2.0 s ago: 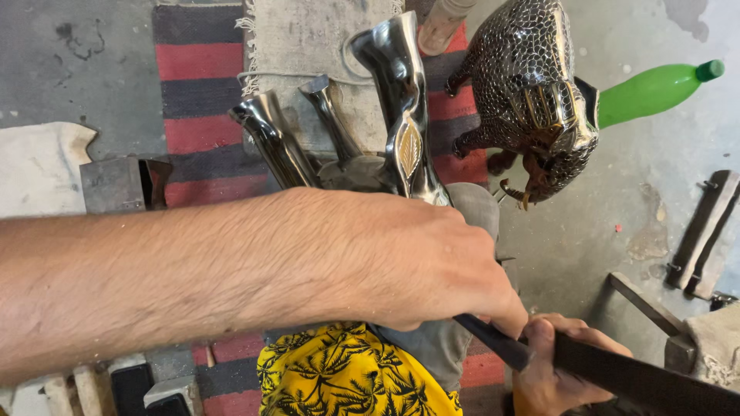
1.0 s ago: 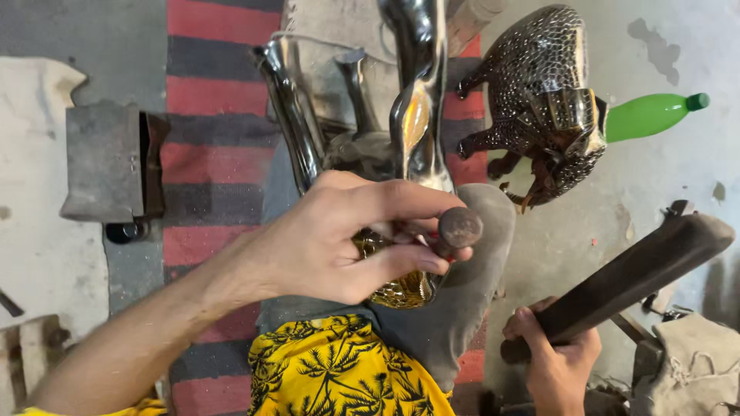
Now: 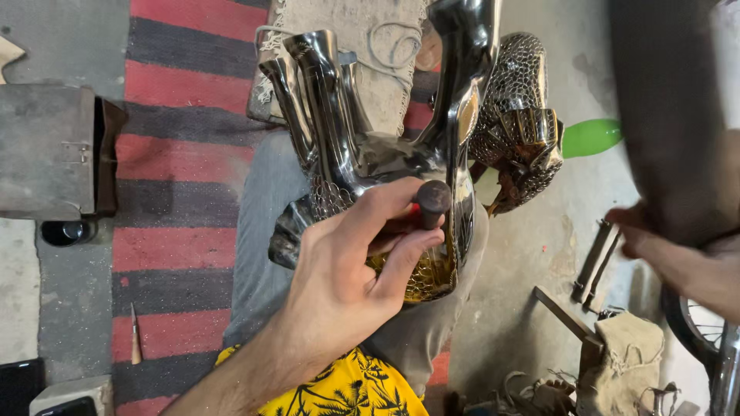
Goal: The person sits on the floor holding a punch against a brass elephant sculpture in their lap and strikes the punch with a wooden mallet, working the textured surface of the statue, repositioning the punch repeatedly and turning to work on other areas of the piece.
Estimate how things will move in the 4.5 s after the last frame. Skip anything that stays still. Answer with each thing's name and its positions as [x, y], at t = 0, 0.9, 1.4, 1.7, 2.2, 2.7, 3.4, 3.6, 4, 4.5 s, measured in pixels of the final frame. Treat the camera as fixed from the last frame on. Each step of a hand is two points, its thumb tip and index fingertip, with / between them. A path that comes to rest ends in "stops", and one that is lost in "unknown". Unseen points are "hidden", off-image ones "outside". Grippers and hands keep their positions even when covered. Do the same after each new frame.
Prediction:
metal punch: [430, 213] [505, 252] [427, 209] [440, 210] [439, 215] [439, 217] [438, 219] [436, 221] [459, 238] [478, 267]
long wooden mallet: [668, 116] [721, 267] [696, 255] [646, 116] [616, 80] [484, 182] [573, 100] [697, 77] outside [729, 309]
left hand: [428, 236]/[418, 188] [446, 253]/[522, 235] [427, 236]/[436, 177] [428, 238]/[435, 175] [426, 242]/[431, 188] [416, 243]/[400, 211] [433, 243]/[436, 189] [430, 245]/[432, 191] [449, 260]/[481, 218] [440, 267]/[523, 253]
right hand: [608, 233]/[617, 216] [631, 257]/[634, 263] [637, 263]/[668, 235] [649, 233]/[659, 239] [604, 198]/[619, 188] [629, 210]/[625, 168] [686, 227]/[694, 198] [667, 223]/[671, 205] [623, 268]/[632, 232] [599, 277]/[614, 291]

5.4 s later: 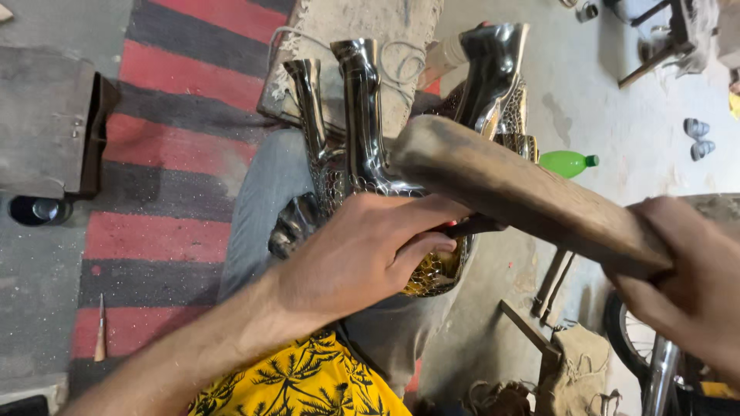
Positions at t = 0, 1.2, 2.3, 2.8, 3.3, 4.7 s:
metal punch: [465, 229] [466, 234] [472, 299] [475, 231] [479, 254] [325, 151]
long wooden mallet: [538, 199] [544, 218] [604, 375] [641, 306] [671, 317] [622, 269]
left hand: [457, 248]/[482, 200] [449, 254]/[475, 210] [435, 274]/[489, 303] [459, 249]/[510, 215] [447, 249]/[510, 237] [335, 175]/[342, 138]
right hand: [611, 266]/[624, 235] [611, 286]/[628, 258] [532, 308]/[547, 319] [537, 306]/[552, 303] [583, 299]/[592, 303] [503, 291]/[516, 291]

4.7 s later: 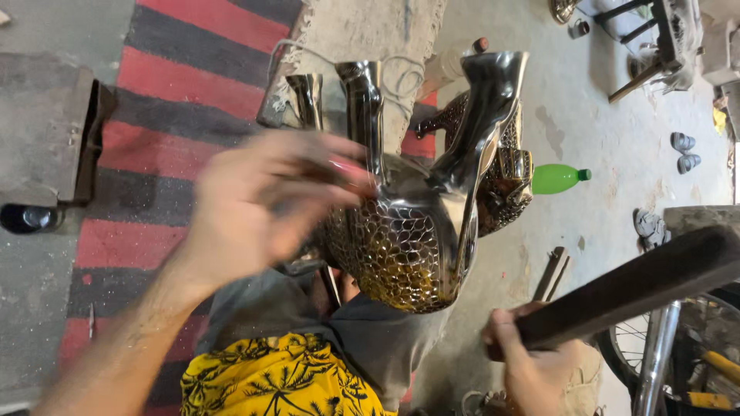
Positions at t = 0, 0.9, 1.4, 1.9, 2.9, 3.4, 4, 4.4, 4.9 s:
metal punch: [321, 173] [287, 185] [341, 199] [378, 237] [331, 284] [325, 259] [458, 152] [459, 145] [484, 150]
long wooden mallet: [619, 291] [561, 270] [558, 237] [533, 195] [459, 150] [512, 184] [491, 240] [560, 143] [591, 151]
large brass elephant sculpture: [393, 220] [413, 209] [440, 200] [443, 193] [405, 166] [413, 180] stops
left hand: [331, 197]/[339, 160] [311, 178]/[290, 150] [365, 201]/[351, 173] [401, 237]/[388, 212] [330, 274]/[339, 262] [352, 257]/[327, 233] [454, 166]/[466, 137] [457, 162]/[462, 130] [468, 164]/[489, 133]
right hand: [499, 312]/[512, 312] [469, 295]/[492, 287] [521, 255]/[516, 253] [514, 214]/[506, 195] [453, 200]/[442, 177] [461, 212]/[472, 206] [455, 260]/[464, 254] [532, 191]/[533, 194] [542, 185]/[551, 188]

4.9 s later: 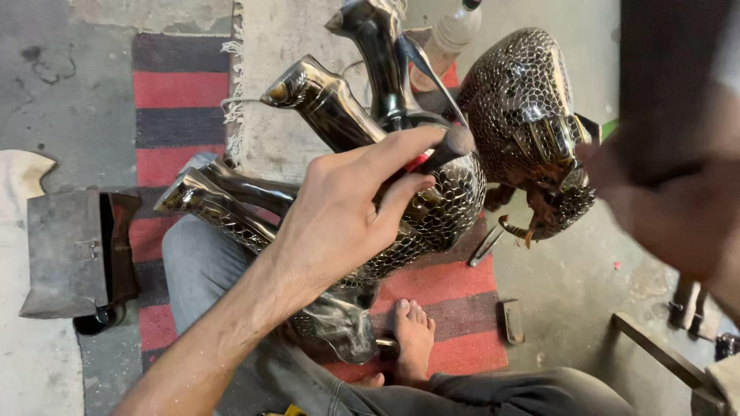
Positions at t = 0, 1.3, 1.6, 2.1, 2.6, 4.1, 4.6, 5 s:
metal punch: [439, 155] [469, 264] [508, 203] [429, 167] [407, 175] hidden [470, 214] [482, 255]
long wooden mallet: [665, 81] [604, 323] [629, 215] [628, 115] [527, 99] [473, 160] [585, 205] [571, 300]
left hand: [424, 180]/[436, 129] [470, 233]/[499, 242] [464, 192]/[524, 177] [395, 191]/[422, 145] [402, 189]/[397, 150] [407, 207]/[426, 194] [408, 207]/[475, 187] [439, 218]/[483, 232]
right hand: [592, 157]/[609, 158] [536, 235]/[573, 246] [519, 235]/[533, 230] [614, 226]/[644, 205] [637, 203]/[638, 141] [569, 190]/[583, 173] [584, 248]/[608, 247] [548, 254]/[600, 265]

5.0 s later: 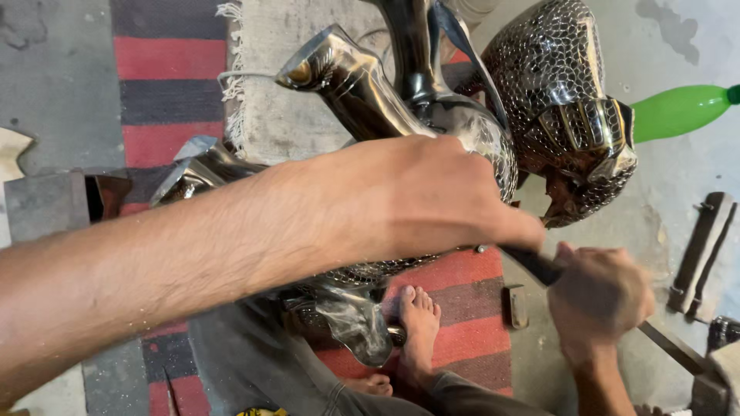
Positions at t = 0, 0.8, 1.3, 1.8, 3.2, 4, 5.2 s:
metal punch: [523, 257] [539, 249] [532, 274] [526, 261] hidden [525, 239] [534, 221]
long wooden mallet: [595, 295] [633, 280] [627, 325] [591, 305] [486, 178] [604, 245] [654, 258]
left hand: [474, 214]/[522, 230] [475, 227]/[561, 242] [477, 237]/[508, 236] [463, 221]/[495, 231] [427, 207]/[436, 186] [461, 213]/[540, 218] [459, 197]/[561, 196]
right hand: [573, 246]/[631, 260] [526, 258]/[541, 254] [555, 268]/[587, 278] [549, 255]/[556, 268] [662, 201]/[664, 171] [602, 225]/[617, 224] [554, 245]/[577, 244]

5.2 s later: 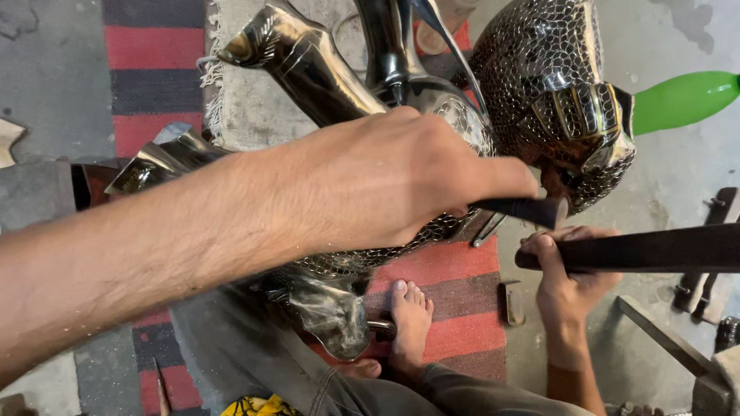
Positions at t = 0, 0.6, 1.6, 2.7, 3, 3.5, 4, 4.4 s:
metal punch: [509, 208] [501, 234] [390, 199] [497, 227] [489, 247] [514, 217] [519, 221] [513, 195]
long wooden mallet: [647, 252] [664, 285] [527, 118] [679, 259] [553, 257] [635, 255] [652, 272] [650, 149]
left hand: [432, 183]/[537, 182] [429, 198]/[520, 213] [407, 193]/[393, 173] [423, 202]/[514, 208] [439, 211]/[499, 232] [460, 206]/[518, 205] [464, 196]/[531, 210] [436, 187]/[522, 163]
right hand: [544, 238]/[568, 237] [564, 235]/[574, 249] [619, 215]/[633, 156] [572, 219]/[594, 229] [539, 233]/[544, 244] [537, 249]/[555, 252] [562, 238]/[559, 252] [613, 225]/[643, 231]

